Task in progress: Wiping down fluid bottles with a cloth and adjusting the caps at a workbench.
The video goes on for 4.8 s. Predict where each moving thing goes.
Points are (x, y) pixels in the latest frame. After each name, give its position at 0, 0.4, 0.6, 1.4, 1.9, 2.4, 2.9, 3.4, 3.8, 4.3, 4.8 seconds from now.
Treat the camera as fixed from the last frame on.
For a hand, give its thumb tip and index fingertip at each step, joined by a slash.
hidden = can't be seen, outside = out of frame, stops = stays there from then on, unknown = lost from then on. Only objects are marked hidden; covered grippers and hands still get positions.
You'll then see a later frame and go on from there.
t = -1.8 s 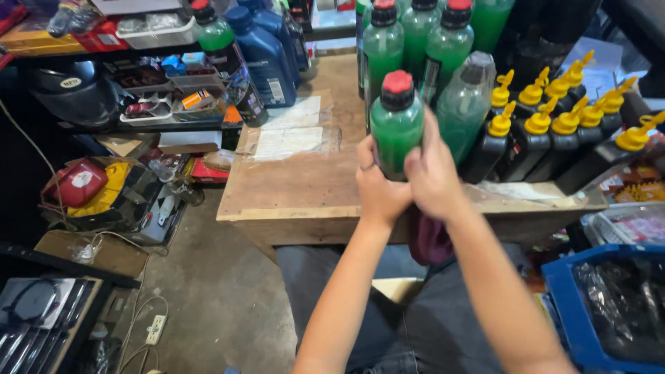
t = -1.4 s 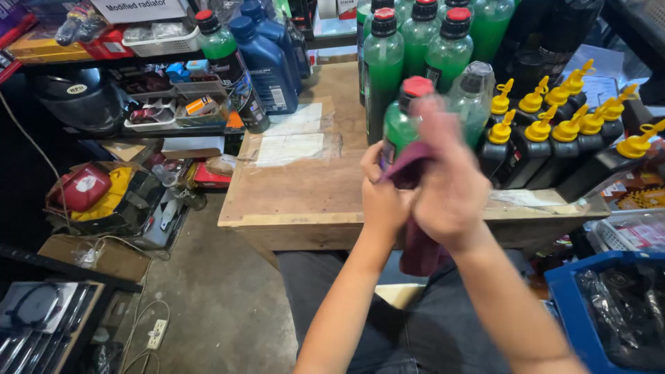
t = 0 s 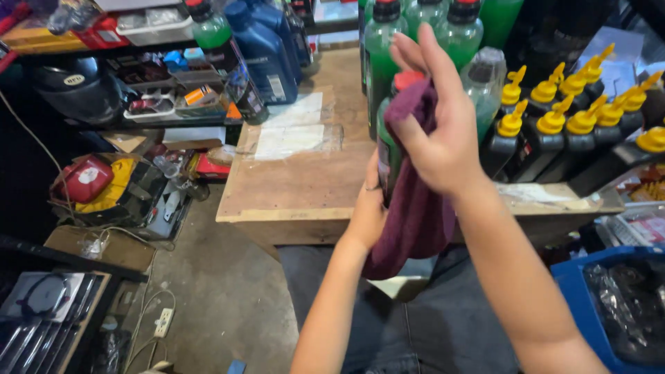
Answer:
green fluid bottle with black neck: (391, 140) (388, 135) (375, 163) (390, 248) (359, 240) (309, 231) (322, 209) (338, 170) (339, 152) (349, 172) (400, 150)
maroon cloth: (412, 197) (404, 219) (406, 226) (416, 232) (403, 224) (389, 219) (399, 231) (409, 226) (409, 229) (413, 239) (445, 214)
red cap with clear spout tube: (408, 80) (383, 88) (337, 134) (324, 247) (315, 319) (293, 259) (271, 199) (250, 140) (267, 126) (283, 130) (403, 82)
left hand: (408, 192)/(385, 143) (338, 171)/(341, 158) (385, 130)/(332, 70) (415, 312)/(412, 315) (341, 307)/(335, 309) (229, 263)/(226, 265) (219, 205)/(209, 204) (269, 106)/(262, 99) (283, 100)/(287, 96) (308, 111)/(315, 111) (437, 113)/(409, 66)
right hand: (391, 120)/(422, 37) (370, 181)/(415, 95) (372, 192)/(391, 121) (358, 196)/(356, 186) (361, 158)/(359, 169) (365, 151)/(342, 165) (407, 143)/(398, 180) (424, 144)/(426, 140) (396, 176)/(402, 154) (391, 171)/(385, 163) (486, 98)/(488, 62)

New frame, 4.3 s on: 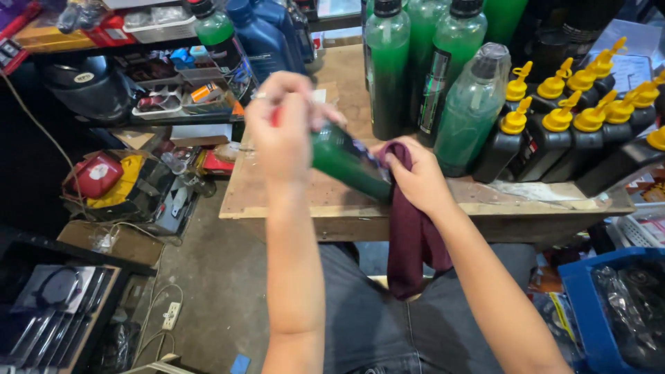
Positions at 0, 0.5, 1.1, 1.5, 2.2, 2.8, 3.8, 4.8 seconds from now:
green fluid bottle with black neck: (343, 158) (393, 136) (385, 150) (383, 150) (382, 150) (383, 151) (386, 150) (384, 158)
maroon cloth: (410, 226) (437, 201) (440, 172) (435, 167) (425, 174) (422, 175) (453, 227) (431, 179)
red cap with clear spout tube: (276, 116) (396, 66) (388, 31) (391, 21) (390, 24) (389, 25) (391, 28) (386, 35)
left hand: (302, 97)/(308, 96) (430, 98)/(402, 50) (425, 93)/(389, 53) (417, 87)/(365, 8) (419, 90)/(365, 12) (416, 91)/(366, 13) (416, 92)/(401, 73) (423, 93)/(373, 44)
right hand: (389, 158)/(384, 151) (481, 83)/(482, 45) (397, 32)/(396, 22) (427, 29)/(411, 16) (410, 28)/(405, 28) (411, 26)/(403, 22) (435, 196)/(424, 134) (396, 46)/(399, 39)

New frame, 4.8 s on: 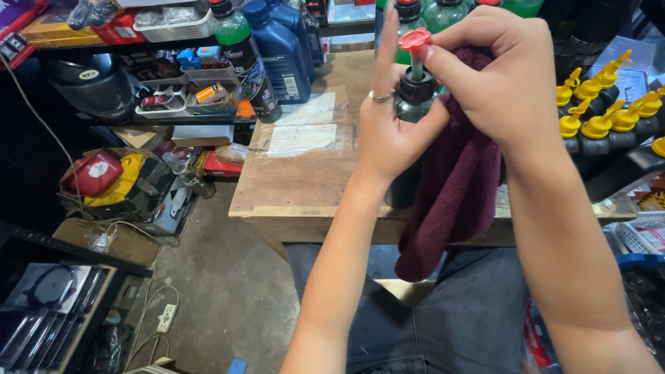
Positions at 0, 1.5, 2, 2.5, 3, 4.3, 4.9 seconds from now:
green fluid bottle with black neck: (407, 161) (404, 158) (407, 155) (407, 155) (407, 155) (402, 143) (402, 143)
maroon cloth: (453, 182) (445, 185) (441, 184) (439, 184) (442, 193) (460, 225) (449, 184)
red cap with clear spout tube: (415, 45) (431, 46) (437, 46) (441, 53) (423, 47) (409, 45) (412, 45)
left hand: (447, 100)/(405, 51) (438, 95)/(417, 67) (427, 89)/(421, 60) (425, 90)/(419, 61) (425, 90)/(414, 58) (409, 69)/(399, 45) (411, 67)/(405, 52)
right hand: (426, 54)/(429, 48) (438, 58)/(431, 55) (441, 51)/(429, 57) (452, 58)/(439, 60) (449, 78)/(440, 75) (436, 166)/(433, 151) (428, 44)/(424, 33)

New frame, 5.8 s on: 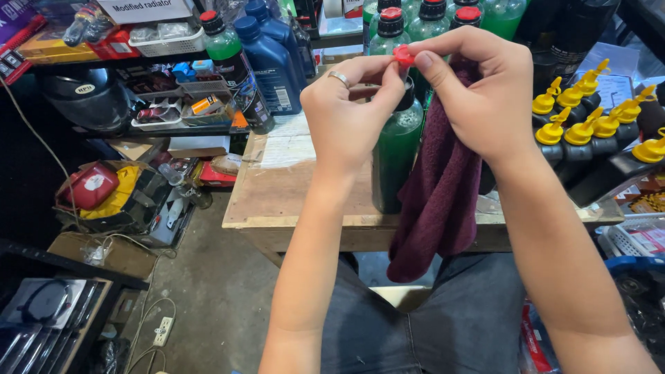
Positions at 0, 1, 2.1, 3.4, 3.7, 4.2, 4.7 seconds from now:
red cap with clear spout tube: (402, 57) (406, 51) (407, 52) (405, 55) (404, 54) (404, 61) (418, 55)
left hand: (395, 74)/(394, 58) (400, 78)/(361, 27) (403, 79)/(386, 55) (400, 78)/(361, 32) (401, 80)/(375, 44) (414, 89)/(373, 35) (414, 78)/(388, 37)
right hand: (418, 59)/(413, 51) (426, 71)/(425, 63) (435, 62)/(435, 61) (417, 63)/(420, 62) (436, 64)/(432, 68) (422, 64)/(425, 31) (434, 47)/(427, 43)

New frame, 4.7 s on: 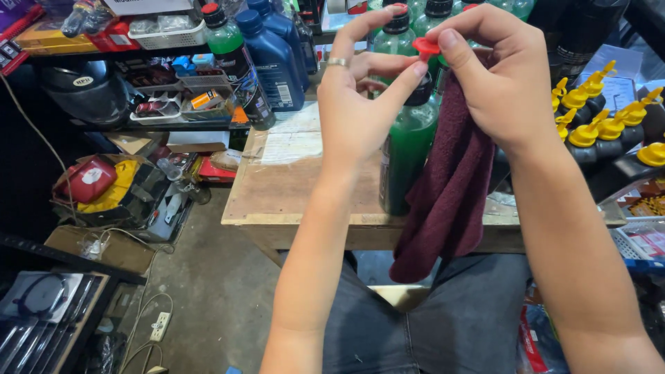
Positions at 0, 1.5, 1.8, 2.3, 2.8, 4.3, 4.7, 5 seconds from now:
maroon cloth: (449, 187) (444, 185) (437, 185) (433, 190) stops
red cap with clear spout tube: (426, 48) (411, 51) (409, 37) (410, 32) (419, 30) (419, 28) (427, 33) (424, 34)
left hand: (422, 72)/(395, 29) (364, 83)/(403, 72) (361, 84)/(389, 64) (362, 85)/(392, 67) (362, 87)/(391, 72) stops
right hand: (443, 40)/(436, 36) (417, 74)/(411, 56) (409, 72)/(401, 62) (407, 71)/(406, 74) (409, 75)/(423, 79) (413, 64)/(395, 68) (408, 77)/(404, 62) (405, 79)/(406, 65)

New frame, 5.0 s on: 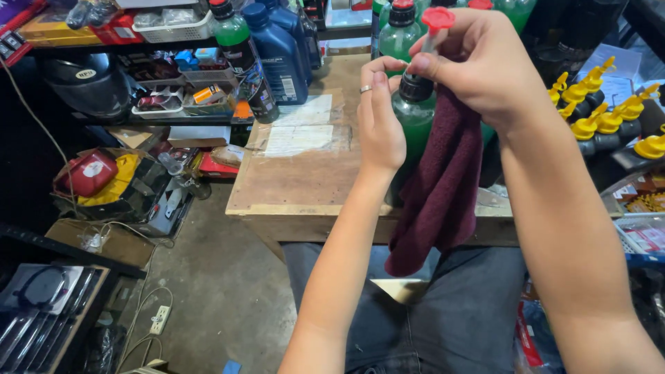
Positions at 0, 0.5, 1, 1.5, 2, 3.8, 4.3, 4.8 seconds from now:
red cap with clear spout tube: (436, 22) (432, 27) (416, 19) (425, 23) (420, 22) hidden hidden hidden
left hand: (373, 77)/(400, 66) (375, 78)/(401, 66) (373, 76)/(400, 65) (376, 76)/(415, 75) (378, 74)/(399, 63) (378, 82)/(397, 63) (383, 89)/(394, 64) (391, 86)/(402, 78)
right hand: (416, 68)/(417, 54) (407, 68)/(418, 52) (418, 61)/(404, 37) (419, 57)/(412, 49) (415, 60)/(409, 43) outside/(386, 20) (363, 39)/(353, 44) (434, 9)/(353, 73)

